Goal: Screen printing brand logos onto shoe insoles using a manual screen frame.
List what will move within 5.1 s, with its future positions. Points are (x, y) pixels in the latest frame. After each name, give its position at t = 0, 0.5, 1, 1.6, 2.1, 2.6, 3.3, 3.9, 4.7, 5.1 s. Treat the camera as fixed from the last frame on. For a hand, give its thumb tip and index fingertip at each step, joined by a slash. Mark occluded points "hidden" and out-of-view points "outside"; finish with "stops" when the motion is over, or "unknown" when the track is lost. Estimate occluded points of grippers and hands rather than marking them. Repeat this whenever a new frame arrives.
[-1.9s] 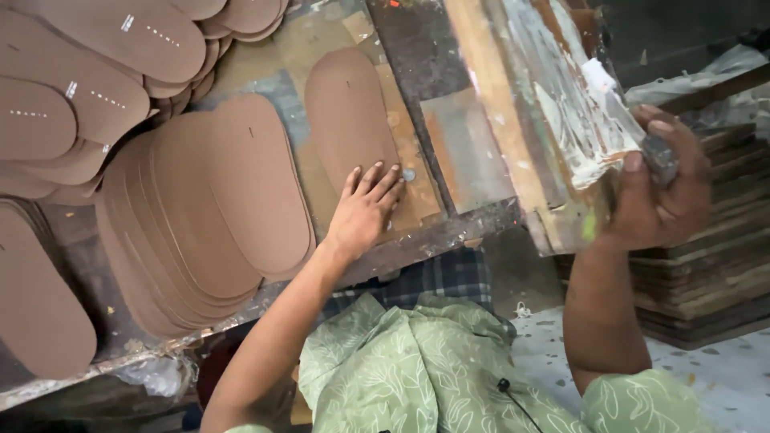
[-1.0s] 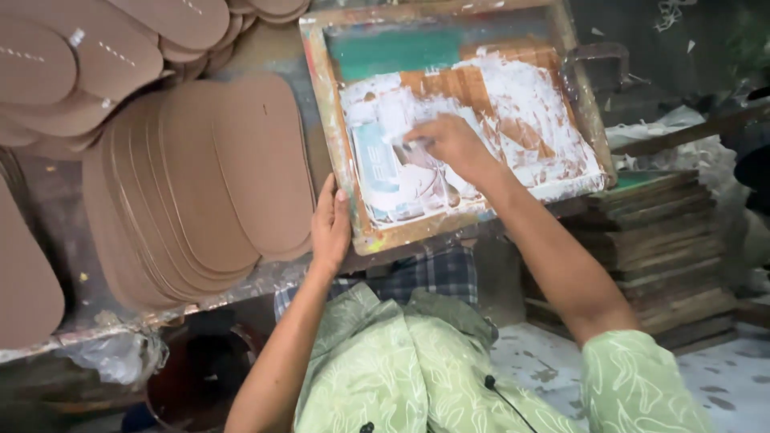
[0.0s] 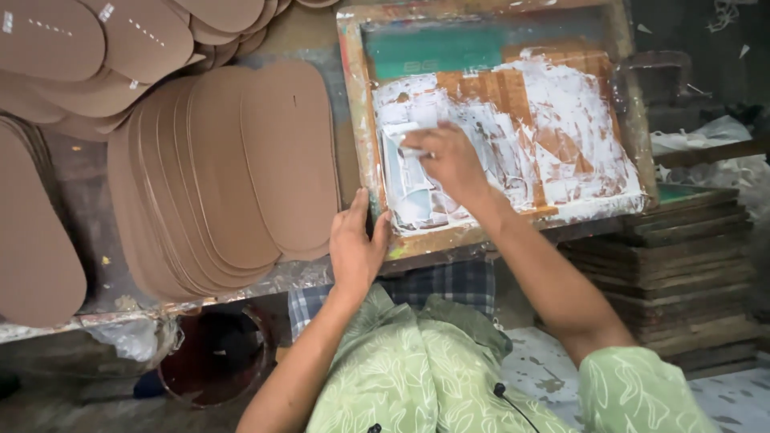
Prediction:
wooden screen printing frame: (496, 126) (504, 115) (599, 90) (603, 89) (619, 119) (608, 143) (611, 142) (497, 133) (490, 126) (490, 126)
small ink-covered squeegee: (411, 142) (470, 200) (665, 153) (672, 122) (689, 157) (688, 178) (685, 173) (472, 182) (413, 164) (447, 201)
brown insole: hidden hidden (400, 124) (22, 68) stops
brown insole: (289, 156) (289, 156) (289, 156) (289, 156) (278, 153) (389, 100) (408, 134) hidden hidden hidden
left hand: (387, 216)/(361, 190) (398, 213)/(386, 182) (362, 136)/(358, 127) (265, 179)/(242, 139) (317, 202)/(310, 175) (411, 173)/(425, 139) (432, 230)/(439, 202) (368, 199)/(361, 181) (373, 207)/(360, 183) (368, 204)/(355, 184)
right hand: (420, 163)/(407, 150) (479, 224)/(466, 203) (672, 200)/(676, 193) (676, 179)/(673, 174) (698, 193)/(721, 166) (698, 210)/(722, 188) (687, 194)/(712, 175) (481, 192)/(476, 169) (419, 175)/(406, 168) (453, 218)/(437, 203)

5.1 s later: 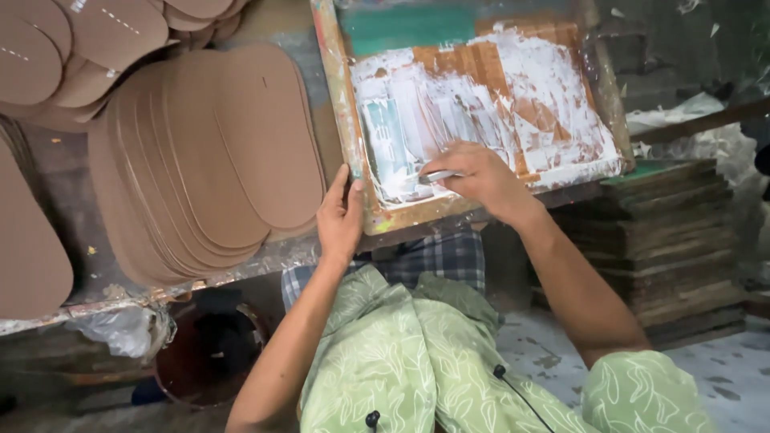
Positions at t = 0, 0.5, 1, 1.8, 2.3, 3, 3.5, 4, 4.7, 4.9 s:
wooden screen printing frame: (467, 102) (467, 102) (467, 102) (589, 89) (591, 103) (595, 80) (599, 99) (601, 131) (595, 118) (604, 115)
small ink-covered squeegee: (436, 177) (409, 131) (411, 205) (665, 122) (678, 153) (679, 116) (680, 125) (699, 140) (673, 129) (686, 129)
brown insole: hidden hidden hidden (381, 113) (348, 43) hidden hidden hidden hidden hidden
brown insole: (269, 137) (269, 137) (269, 137) (269, 137) (269, 137) (273, 151) (338, 148) (381, 110) (379, 113) (390, 110)
left hand: (359, 185)/(345, 167) (374, 197)/(354, 169) (373, 199)/(353, 170) (359, 122)/(342, 111) (314, 41)/(302, 14) (322, 210)/(300, 173) (377, 200)/(371, 171) (444, 214)/(426, 160) (444, 193)/(424, 143) (451, 225)/(434, 171)
right hand: (443, 193)/(427, 179) (419, 141)/(404, 127) (424, 212)/(406, 196) (662, 161)/(681, 141) (667, 188)/(667, 179) (683, 144)/(700, 126) (684, 161)/(707, 137) (703, 171)/(729, 156) (683, 163)/(706, 142) (701, 164)/(727, 144)

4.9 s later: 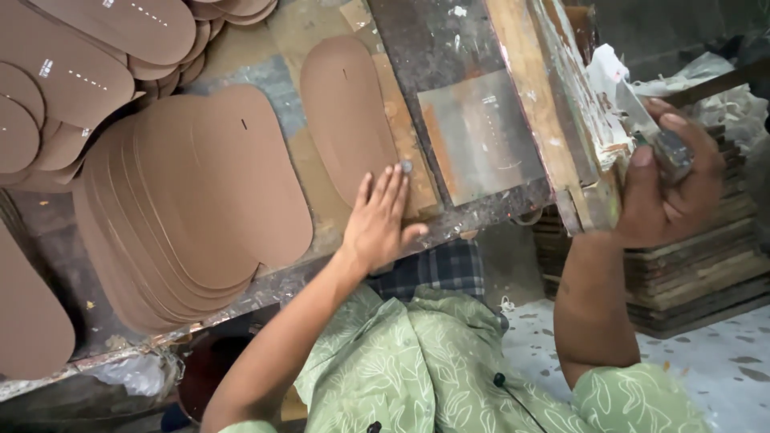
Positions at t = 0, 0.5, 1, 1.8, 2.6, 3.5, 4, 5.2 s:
wooden screen printing frame: (559, 102) (591, 103) (481, 97) (439, 111) (484, 93) (537, 96) (534, 110) (437, 105)
small ink-covered squeegee: (638, 111) (638, 89) (494, 160) (360, 127) (517, 139) (603, 116) (611, 119) (374, 211)
brown insole: (349, 123) (155, 42) stops
brown insole: (257, 176) (257, 176) (257, 176) (257, 176) (257, 176) (279, 167) (345, 116) hidden
left hand: (427, 230)/(404, 178) (460, 362)/(476, 283) (371, 199)/(351, 143) (348, 209)/(317, 182) (318, 138)/(306, 130) (354, 227)/(326, 190) (422, 205)/(397, 152) (348, 204)/(316, 176)
right hand: (659, 146)/(682, 122) (654, 130)/(659, 110) (513, 180)/(509, 152) (376, 144)/(356, 135) (527, 170)/(532, 143) (614, 144)/(626, 122) (624, 155)/(647, 128) (390, 222)/(369, 205)

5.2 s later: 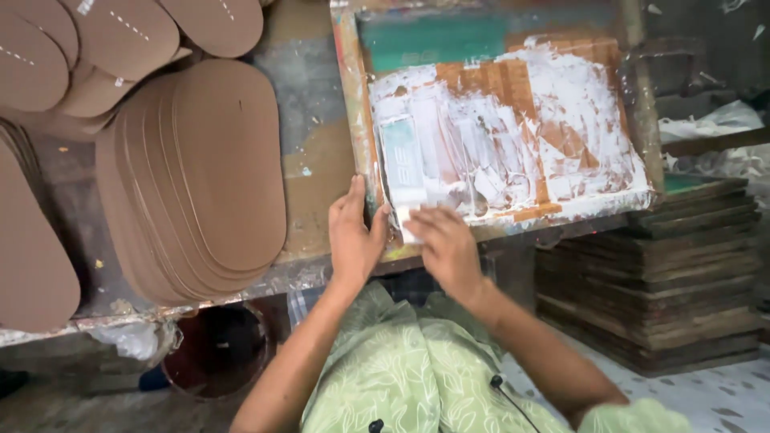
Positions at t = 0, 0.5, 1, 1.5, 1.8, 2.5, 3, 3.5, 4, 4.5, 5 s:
wooden screen printing frame: (496, 123) (559, 120) (612, 100) (594, 130) (603, 144) (503, 120) (494, 122) (494, 122) (543, 116) (625, 150) (612, 159)
small ink-covered squeegee: (411, 220) (602, 171) (697, 153) (673, 158) (694, 174) (476, 207) (413, 137) (423, 199) (549, 176) (719, 178) (706, 179)
brown insole: hidden (395, 122) (260, 46) (123, 41) stops
brown insole: (231, 162) (231, 162) (231, 162) (316, 180) (384, 86) hidden hidden hidden (391, 121) (397, 127) (395, 121)
left hand: (385, 208)/(357, 176) (367, 130)/(356, 120) (194, 30)/(184, 56) (397, 251)/(367, 209) (458, 183)/(432, 130) (392, 194)/(376, 163) (382, 208)/(356, 178) (384, 210)/(354, 179) (412, 195)/(409, 148) (381, 162)/(382, 133) (427, 211)/(439, 184)
right hand: (426, 233)/(408, 214) (597, 209)/(615, 196) (692, 204)/(701, 180) (680, 188)/(706, 170) (701, 212)/(729, 191) (488, 227)/(471, 206) (415, 146)/(404, 132) (429, 215)/(409, 199) (560, 210)/(563, 195) (722, 218)/(747, 195) (709, 218)/(738, 195)

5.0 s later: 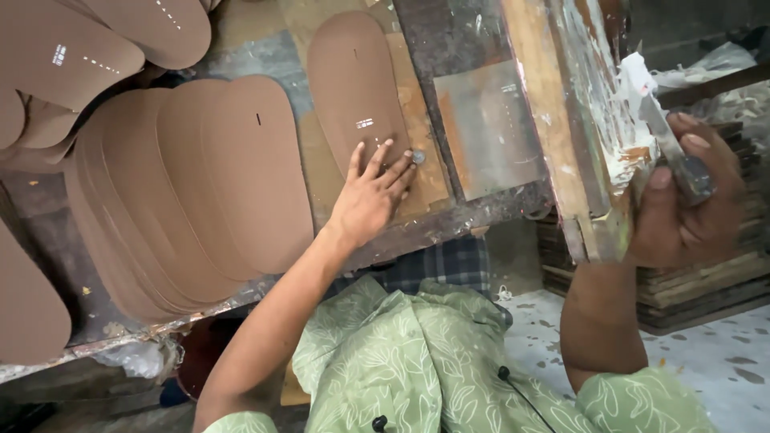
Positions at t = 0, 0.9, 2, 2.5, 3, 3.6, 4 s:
wooden screen printing frame: (577, 120) (468, 85) (522, 84) (579, 55) (619, 34) (599, 99) (541, 84)
small ink-covered squeegee: (664, 130) (458, 181) (553, 144) (623, 90) (668, 54) (707, 116) (608, 116)
brown insole: (359, 106) hidden (331, 106) (352, 110) (17, 78) stops
brown insole: (262, 174) (262, 174) (262, 174) (262, 174) (262, 174) (357, 86) (357, 100)
left hand: (403, 194)/(412, 166) (357, 185)/(341, 152) (375, 173)/(366, 122) (305, 114)/(306, 104) (278, 198)/(229, 157) (438, 177)/(410, 124) (415, 207)/(401, 150)
right hand: (671, 170)/(697, 143) (464, 184)/(449, 165) (562, 170)/(562, 157) unknown

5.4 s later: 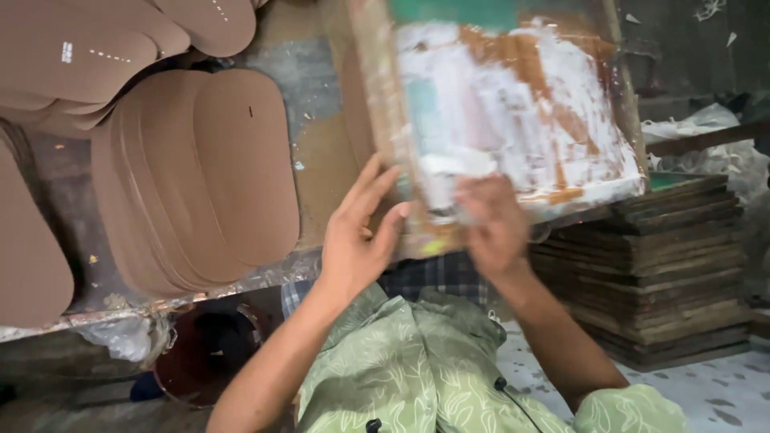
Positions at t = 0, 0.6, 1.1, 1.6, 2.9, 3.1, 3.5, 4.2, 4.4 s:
wooden screen printing frame: (499, 106) (593, 120) (619, 124) (601, 141) (486, 125) (486, 125) (544, 111) (590, 108) (602, 107)
small ink-covered squeegee: (463, 178) (677, 179) (703, 155) (694, 166) (405, 155) (413, 233) (578, 166) (652, 147) (675, 141)
brown insole: (247, 166) (247, 166) (247, 166) (378, 94) hidden hidden (393, 120) (224, 27) (204, 30)
left hand: (402, 208)/(392, 170) (350, 110)/(342, 110) (307, 174)/(266, 136) (441, 184)/(417, 136) (380, 214)/(354, 185) (378, 214)/(353, 185) (375, 142)/(370, 115) (189, 20)/(165, 20) (273, 181)/(209, 143)
right hand: (479, 214)/(465, 193) (685, 211)/(709, 189) (707, 195)/(709, 179) (698, 204)/(728, 185) (413, 180)/(398, 163) (426, 243)/(408, 223) (563, 198)/(576, 193) unknown

